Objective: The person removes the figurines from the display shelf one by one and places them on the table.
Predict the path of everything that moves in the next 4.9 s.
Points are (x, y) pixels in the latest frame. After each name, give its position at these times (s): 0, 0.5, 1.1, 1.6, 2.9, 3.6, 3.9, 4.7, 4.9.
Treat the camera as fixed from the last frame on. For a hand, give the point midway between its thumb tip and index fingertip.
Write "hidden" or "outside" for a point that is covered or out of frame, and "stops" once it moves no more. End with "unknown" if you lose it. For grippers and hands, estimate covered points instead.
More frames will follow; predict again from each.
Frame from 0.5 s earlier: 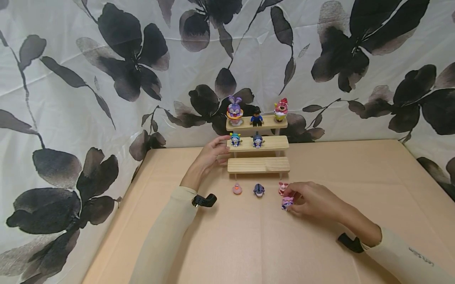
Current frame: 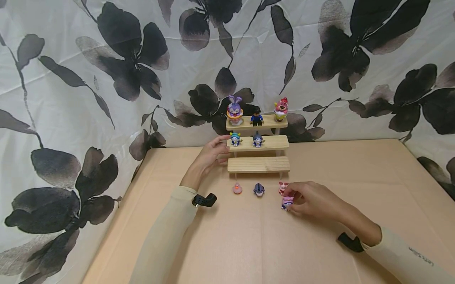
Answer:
right hand: (286, 204) (287, 201) (286, 180) (275, 159) (259, 138) (253, 137) (255, 138) stops

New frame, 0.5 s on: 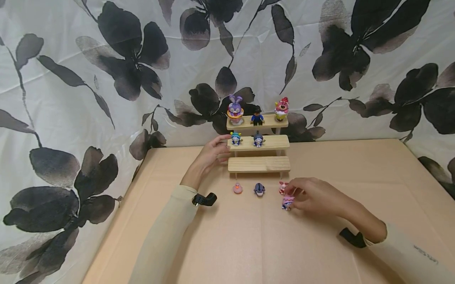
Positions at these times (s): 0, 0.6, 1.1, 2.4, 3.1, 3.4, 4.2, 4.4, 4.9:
right hand: (288, 201) (286, 180) (275, 159) (259, 138) (254, 137) (256, 138) (257, 138) stops

